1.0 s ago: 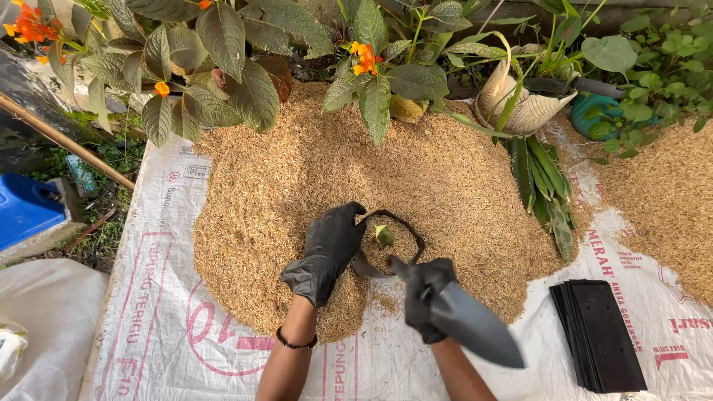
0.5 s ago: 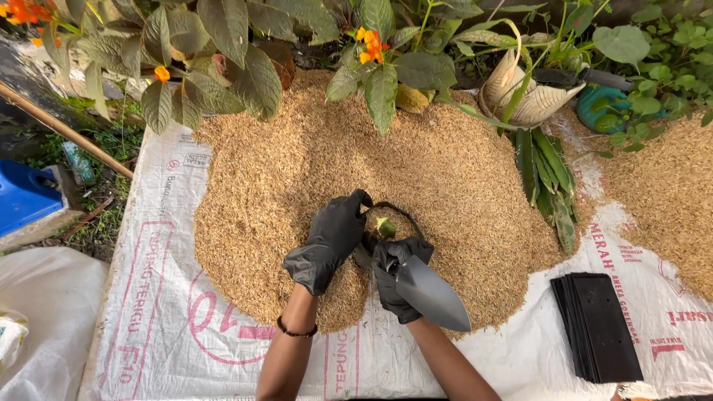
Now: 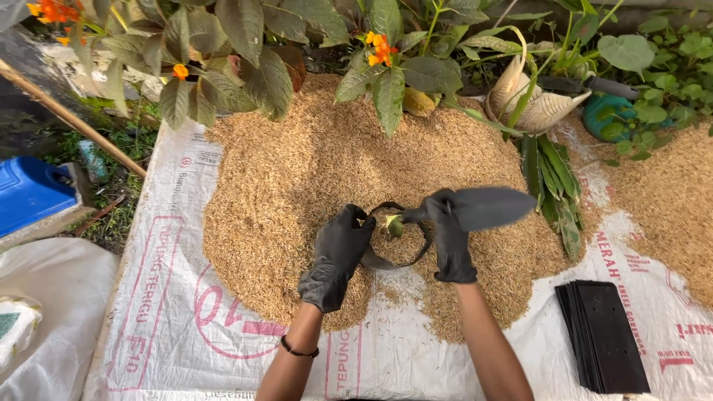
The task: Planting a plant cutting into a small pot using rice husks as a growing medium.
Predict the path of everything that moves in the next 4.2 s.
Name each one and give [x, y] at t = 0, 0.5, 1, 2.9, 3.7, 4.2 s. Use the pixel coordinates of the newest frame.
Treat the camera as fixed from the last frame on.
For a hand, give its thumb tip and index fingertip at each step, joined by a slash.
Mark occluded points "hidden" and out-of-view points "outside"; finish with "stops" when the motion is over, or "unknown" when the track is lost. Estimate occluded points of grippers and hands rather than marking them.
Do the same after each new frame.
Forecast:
dark gray garden trowel: [479, 208] [441, 187] [460, 200] [457, 278] [472, 219] [473, 228]
left hand: [376, 222]/[366, 218] [365, 221]/[369, 207] [380, 218]/[373, 202] [379, 232]/[389, 206] [385, 239]/[377, 198] [383, 229]/[381, 198]
right hand: [424, 197]/[442, 193] [406, 192]/[398, 190] [395, 200]/[399, 204] [408, 250]/[410, 251] [418, 217]/[417, 210] [425, 222]/[421, 217]

